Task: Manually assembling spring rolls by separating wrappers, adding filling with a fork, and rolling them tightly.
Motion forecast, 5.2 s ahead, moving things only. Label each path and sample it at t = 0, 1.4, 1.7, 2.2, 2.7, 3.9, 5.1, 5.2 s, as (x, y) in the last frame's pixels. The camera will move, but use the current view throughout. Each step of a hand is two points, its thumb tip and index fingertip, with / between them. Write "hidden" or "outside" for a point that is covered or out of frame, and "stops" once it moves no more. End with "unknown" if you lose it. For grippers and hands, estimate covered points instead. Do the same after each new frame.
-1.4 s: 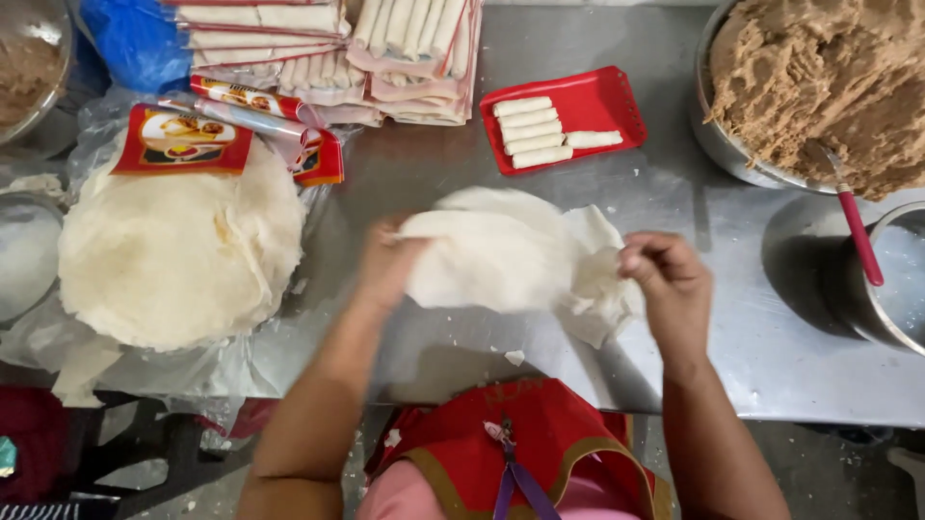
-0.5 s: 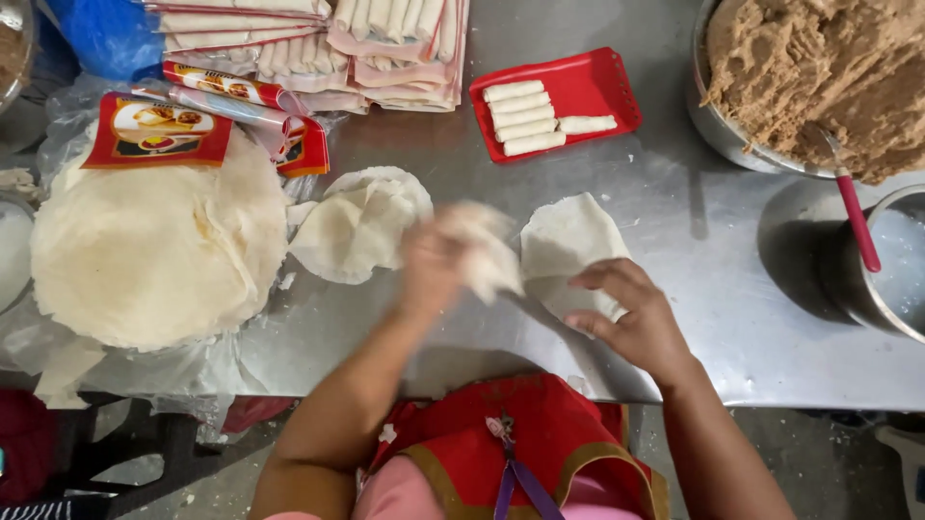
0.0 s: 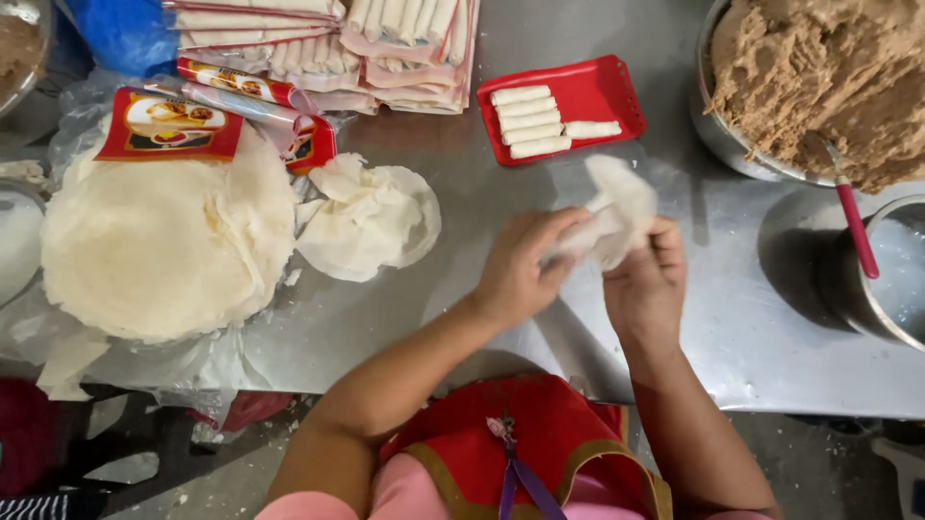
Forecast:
thin round spring roll wrapper: (610, 214) (549, 278) (549, 278) (549, 278) (549, 278) (554, 275) (543, 270) (540, 268)
metal fork with red handle: (846, 194) outside (881, 117) (575, 319) (567, 323) hidden hidden hidden
left hand: (579, 257)/(588, 211) (523, 335)/(524, 340) (544, 348)/(534, 334) (529, 344)/(527, 342) (513, 335)/(527, 337) (544, 325)/(538, 330) (586, 433)/(602, 435) (581, 418)/(591, 415)
right hand: (632, 234)/(639, 230) outside (903, 177)/(896, 139) (601, 349)/(582, 331) (608, 352)/(583, 327) (817, 309)/(793, 284) (545, 329)/(531, 297) (549, 332)/(540, 294)

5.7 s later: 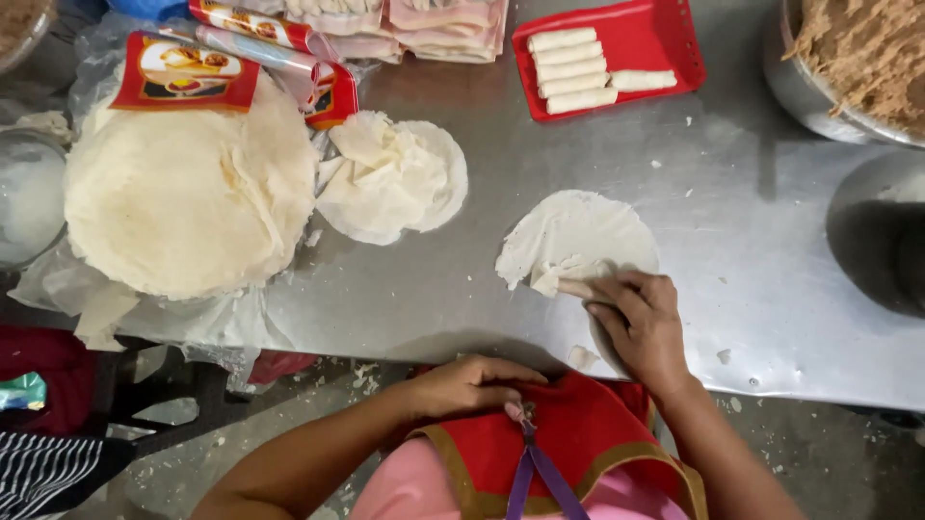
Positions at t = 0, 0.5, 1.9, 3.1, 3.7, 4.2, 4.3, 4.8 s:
thin round spring roll wrapper: (578, 246) (582, 236) (559, 237) (581, 242) stops
left hand: (524, 395)/(551, 381) (568, 278)/(589, 275) (556, 313)/(572, 292) (566, 280)/(580, 276) (555, 287)/(573, 246) (567, 284)/(581, 256) (571, 277)/(578, 251) (563, 280)/(575, 269)
right hand: (591, 303)/(597, 278) (605, 281)/(608, 273) (572, 280)/(582, 263) (809, 270)/(825, 242) (593, 290)/(615, 253) (580, 295)/(587, 278) stops

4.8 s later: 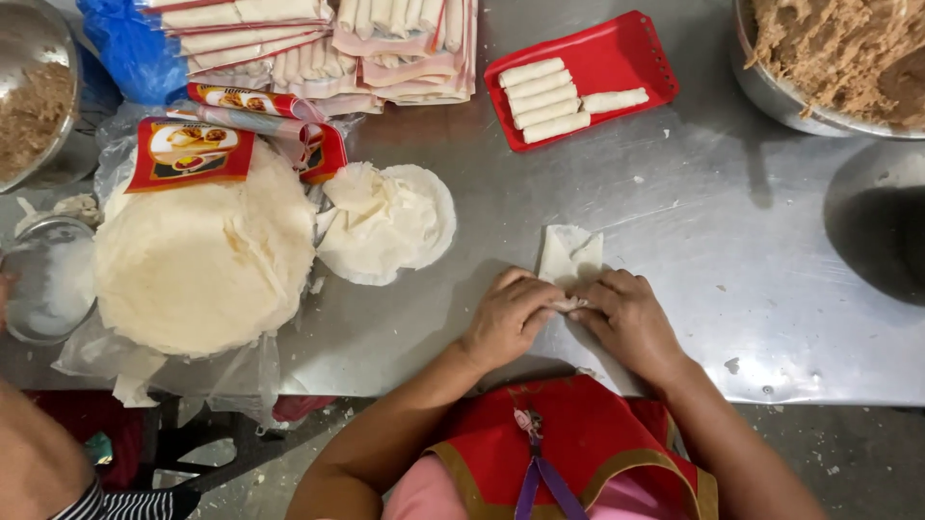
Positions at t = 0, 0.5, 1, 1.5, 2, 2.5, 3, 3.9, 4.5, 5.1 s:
thin round spring roll wrapper: (571, 267) (570, 263) (574, 265) (578, 269) (577, 264) (588, 255) (578, 243) (563, 148) (545, 55) (539, 74)
left hand: (553, 304)/(563, 292) (562, 283)/(562, 285) (563, 283)/(572, 276) (564, 260)/(564, 264) (566, 267)/(569, 263) (574, 273)/(577, 243) (573, 250)/(578, 204) (545, 157)/(548, 135) (544, 81)/(532, 52) (561, 62)/(547, 23)
right hand: (571, 313)/(574, 295) (577, 282)/(596, 251) (577, 293)/(585, 278) (592, 264)/(596, 266) (580, 277)/(586, 262) (599, 245)/(596, 243) (627, 243)/(612, 217) (585, 200)/(605, 164) (599, 191)/(608, 159) (600, 191)/(603, 169)

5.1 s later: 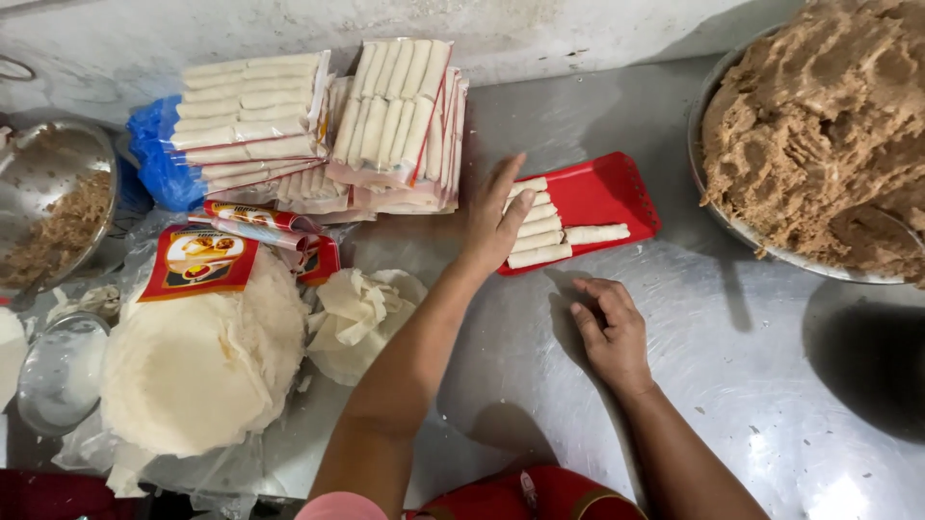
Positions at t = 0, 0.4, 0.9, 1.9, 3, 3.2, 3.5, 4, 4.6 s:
thin round spring roll wrapper: (358, 315) (358, 315) (366, 311) (487, 393) (559, 362) (548, 368) (543, 373) (566, 399) (595, 375)
left hand: (530, 189)/(520, 151) (554, 261)/(543, 199) (384, 307)/(363, 284) (465, 377)/(470, 371) (481, 397)/(499, 396) (473, 384)/(502, 380) (465, 365)/(489, 358) (505, 438)/(515, 424) (536, 446)/(547, 433)
right hand: (575, 304)/(577, 283) (573, 304)/(572, 287) (579, 299)/(576, 295) (535, 386)/(536, 375) (559, 459)/(560, 448) (567, 479)/(560, 467) (586, 426)/(573, 412) (562, 469)/(560, 452) (597, 451)/(601, 426)

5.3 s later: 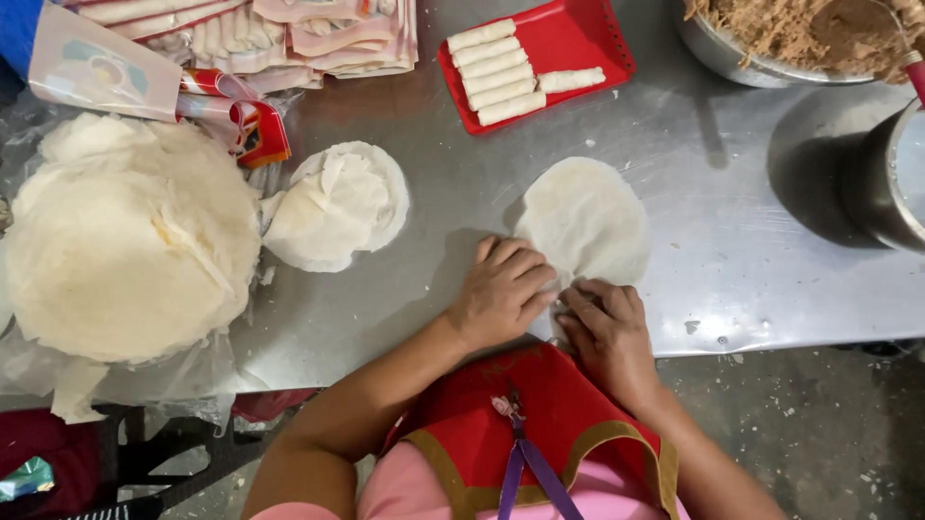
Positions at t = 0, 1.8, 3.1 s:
metal fork with red handle: (913, 64) (913, 64) (883, 101)
left hand: (553, 288)/(550, 278) (554, 307)/(559, 310) (550, 299)/(559, 298)
right hand: (563, 315)/(566, 294) (781, 334)/(833, 298) (896, 155)/(875, 115)

